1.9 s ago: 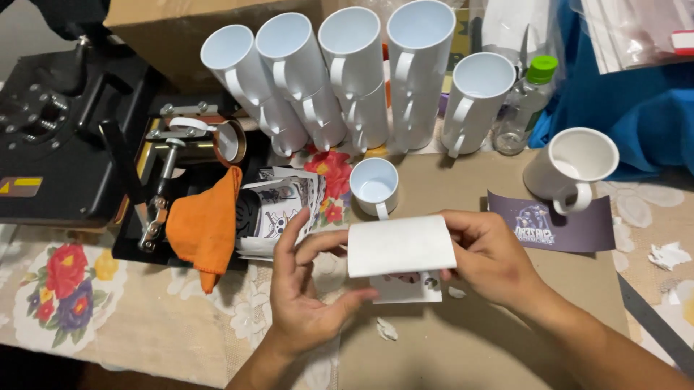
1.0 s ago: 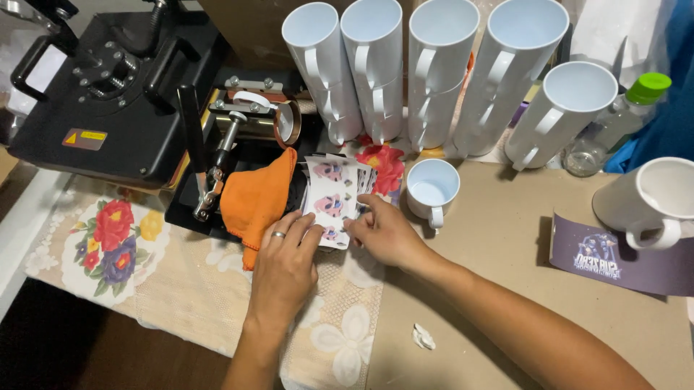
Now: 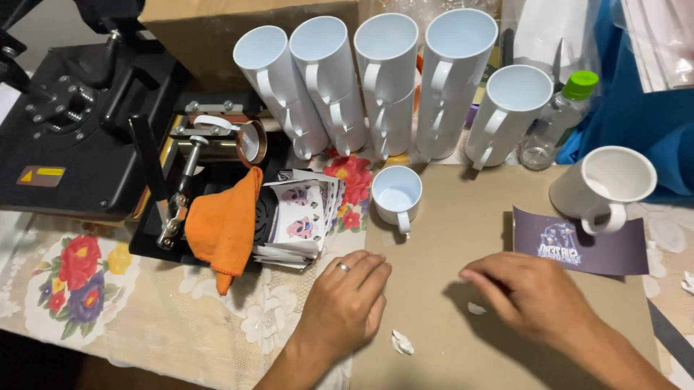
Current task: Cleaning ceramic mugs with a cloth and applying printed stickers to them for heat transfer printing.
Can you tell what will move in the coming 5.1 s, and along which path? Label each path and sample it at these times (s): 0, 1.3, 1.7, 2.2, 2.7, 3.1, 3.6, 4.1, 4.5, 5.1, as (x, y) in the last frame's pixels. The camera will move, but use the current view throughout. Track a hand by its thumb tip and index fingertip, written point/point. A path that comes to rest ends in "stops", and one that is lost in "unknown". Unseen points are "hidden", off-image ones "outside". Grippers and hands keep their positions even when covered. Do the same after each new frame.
purple printed sticker sheet: (577, 244) (543, 252) (524, 258) (527, 276) (525, 252) (521, 256) (522, 248) (525, 255) (527, 252) (503, 268)
left hand: (377, 287)/(389, 267) (462, 213)/(437, 184) (480, 223)/(425, 171) (567, 271)/(572, 240) (523, 240)/(543, 228) (516, 246)/(525, 242) (536, 249)/(542, 244) (531, 243)/(535, 242) (542, 250)/(552, 241) (531, 249)/(536, 254)
right hand: (467, 280)/(464, 277) (608, 325)/(637, 277) (629, 309)/(677, 272) (574, 285)/(619, 224) (550, 233)/(574, 217) (555, 234)/(550, 217) (556, 252)/(552, 226) (561, 247)/(563, 229) (548, 250)/(552, 236) (550, 243)/(546, 241)

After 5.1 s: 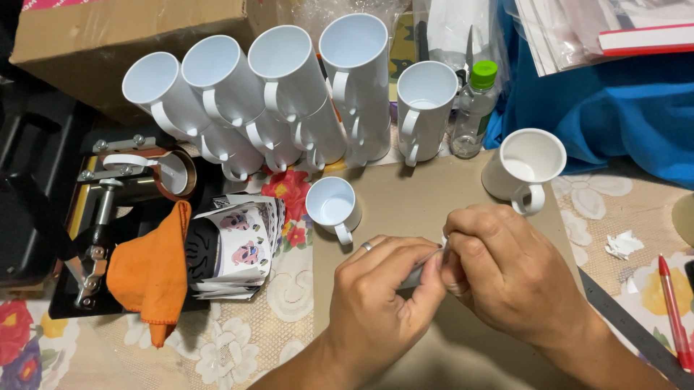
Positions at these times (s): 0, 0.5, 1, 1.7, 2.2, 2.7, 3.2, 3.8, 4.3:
purple printed sticker sheet: (418, 273) (417, 271) (426, 264) (367, 204) (392, 211) (390, 221) (376, 218) (371, 213) (383, 217)
left hand: (434, 254)/(439, 258) (429, 263)/(422, 265) (415, 261)/(413, 261) (314, 188)/(321, 182) (331, 183)/(340, 174) (418, 254)/(407, 213) (404, 243)/(393, 211) (412, 242)/(401, 216) (414, 240)/(396, 210)
right hand: (455, 243)/(452, 240) (456, 243)/(454, 243) (561, 223)/(568, 220) (622, 257)/(629, 249) (464, 266)/(469, 184) (436, 237)/(444, 165) (432, 236)/(454, 214) (430, 236)/(430, 221) (444, 234)/(452, 222)

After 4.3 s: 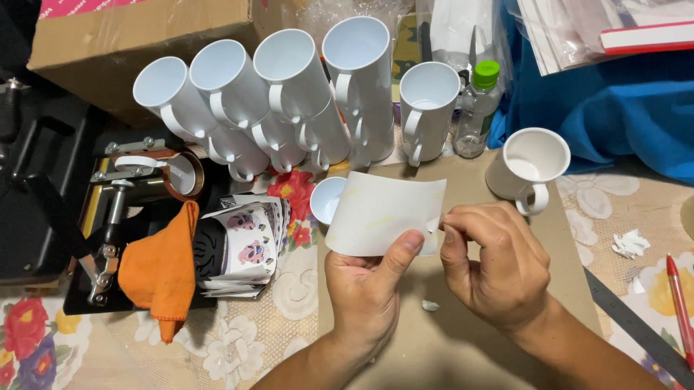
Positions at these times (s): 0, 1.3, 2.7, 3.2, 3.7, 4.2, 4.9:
purple printed sticker sheet: (385, 214) (400, 221) (247, 228) (246, 241) stops
small white mug: (327, 200) (327, 200) (327, 200) (327, 200) (325, 204) (347, 242) (381, 224)
crumpled white paper wad: (361, 351) (361, 351) (361, 351) (361, 351) (361, 351) (365, 303) (396, 207)
small white paper scrap: (429, 305) (429, 305) (429, 305) (424, 304) hidden hidden (416, 297)
left hand: (416, 238)/(399, 209) (433, 245)/(422, 222) (264, 263)/(246, 279) (348, 311)/(314, 306) (343, 231)/(331, 249) (338, 236)/(325, 258) (371, 218)/(363, 228)
right hand: (446, 231)/(454, 220) (473, 228)/(479, 232) (591, 274)/(589, 252) (430, 315)/(422, 291) (391, 337)/(393, 320) (369, 315)/(365, 313) (392, 258)/(394, 200)

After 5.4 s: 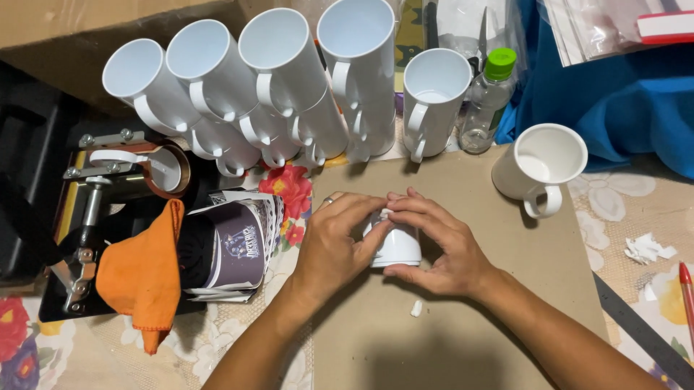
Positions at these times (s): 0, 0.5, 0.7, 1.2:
small white mug: (395, 241) (399, 240) (405, 244) (410, 243)
left hand: (387, 222)/(389, 202) (388, 255)/(384, 259) (390, 238)/(381, 239) (409, 262)/(398, 272)

